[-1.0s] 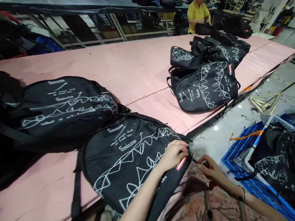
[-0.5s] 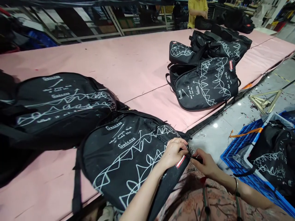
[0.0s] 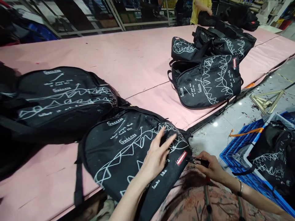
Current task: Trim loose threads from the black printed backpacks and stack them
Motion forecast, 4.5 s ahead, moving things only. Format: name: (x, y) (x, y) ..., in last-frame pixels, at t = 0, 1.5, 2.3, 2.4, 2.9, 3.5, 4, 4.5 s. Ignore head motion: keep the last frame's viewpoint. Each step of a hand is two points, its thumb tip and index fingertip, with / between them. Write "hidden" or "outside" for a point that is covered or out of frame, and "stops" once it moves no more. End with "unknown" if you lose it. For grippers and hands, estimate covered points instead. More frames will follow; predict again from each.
thread snips with red ribbon: (196, 161) (195, 147) (194, 146) (194, 146) (186, 154) (194, 143) (193, 141) (193, 141)
left hand: (168, 149)/(176, 141) (181, 187)/(184, 187) (171, 188)/(173, 189) (170, 188)/(172, 189) (169, 187)/(171, 189) (171, 181)/(172, 177) (177, 173)/(180, 175) (186, 185)/(188, 186)
right hand: (196, 166)/(196, 162) (196, 149)/(193, 146) (193, 148)/(191, 148) (192, 148)/(190, 149) (188, 152)/(184, 155) (193, 148)/(191, 147) stops

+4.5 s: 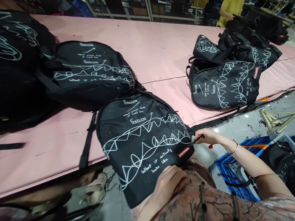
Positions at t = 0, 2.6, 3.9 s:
black printed backpack: (143, 144) (147, 140) (150, 139)
thread snips with red ribbon: (199, 138) (154, 156) (128, 162)
right hand: (197, 143)/(195, 142) (149, 156)/(152, 160) (118, 171)/(133, 170)

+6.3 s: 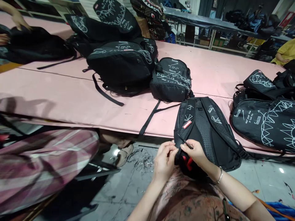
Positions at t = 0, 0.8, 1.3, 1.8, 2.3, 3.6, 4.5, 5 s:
thread snips with red ribbon: (187, 144) (191, 141) (188, 123) (185, 134) (181, 142) (180, 143) (180, 139) (176, 146)
left hand: (176, 149)/(177, 151) (168, 146)/(172, 147) (181, 148)/(171, 140) (172, 146)/(174, 144) (172, 148)/(174, 145) (174, 148)/(175, 144) (173, 150)/(172, 146) unknown
right hand: (181, 146)/(184, 150) (189, 142)/(189, 145) (182, 126)/(184, 128) (185, 136)/(183, 133) (183, 142)/(181, 141) (182, 143)/(177, 141) (178, 143)/(175, 133) (178, 146)/(175, 145)

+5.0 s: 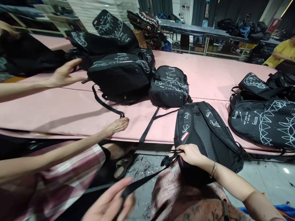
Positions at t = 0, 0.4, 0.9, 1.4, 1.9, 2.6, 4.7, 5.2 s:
thread snips with red ribbon: (177, 152) (180, 152) (188, 159) (190, 157) (193, 153) (195, 151) (198, 139) (194, 137)
right hand: (180, 151)/(176, 150) (179, 155)/(178, 149) (189, 161)/(187, 159) (189, 159)/(187, 158) (192, 155)/(189, 152) (193, 153)/(192, 150) (199, 140)/(199, 143) (194, 139)/(196, 141)

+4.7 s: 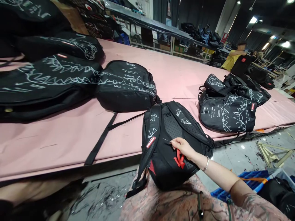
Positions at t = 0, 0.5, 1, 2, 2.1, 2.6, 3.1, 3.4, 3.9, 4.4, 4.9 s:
thread snips with red ribbon: (170, 142) (165, 141) (165, 142) (165, 143) (165, 143) (166, 144) (164, 142) (164, 141) (161, 140) (161, 137) (158, 130)

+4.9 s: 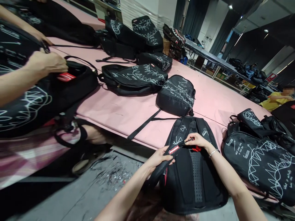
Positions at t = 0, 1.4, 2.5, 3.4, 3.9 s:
thread snips with red ribbon: (189, 141) (182, 144) (184, 140) (190, 154) (190, 155)
left hand: (174, 158)/(176, 150) (177, 156)/(178, 149) (173, 146)/(174, 148) (176, 142)/(181, 145) (181, 143)/(183, 147)
right hand: (186, 145)/(186, 143) (179, 148)/(179, 146) (182, 143)/(182, 141) (192, 156)/(190, 152) (192, 157)/(190, 155)

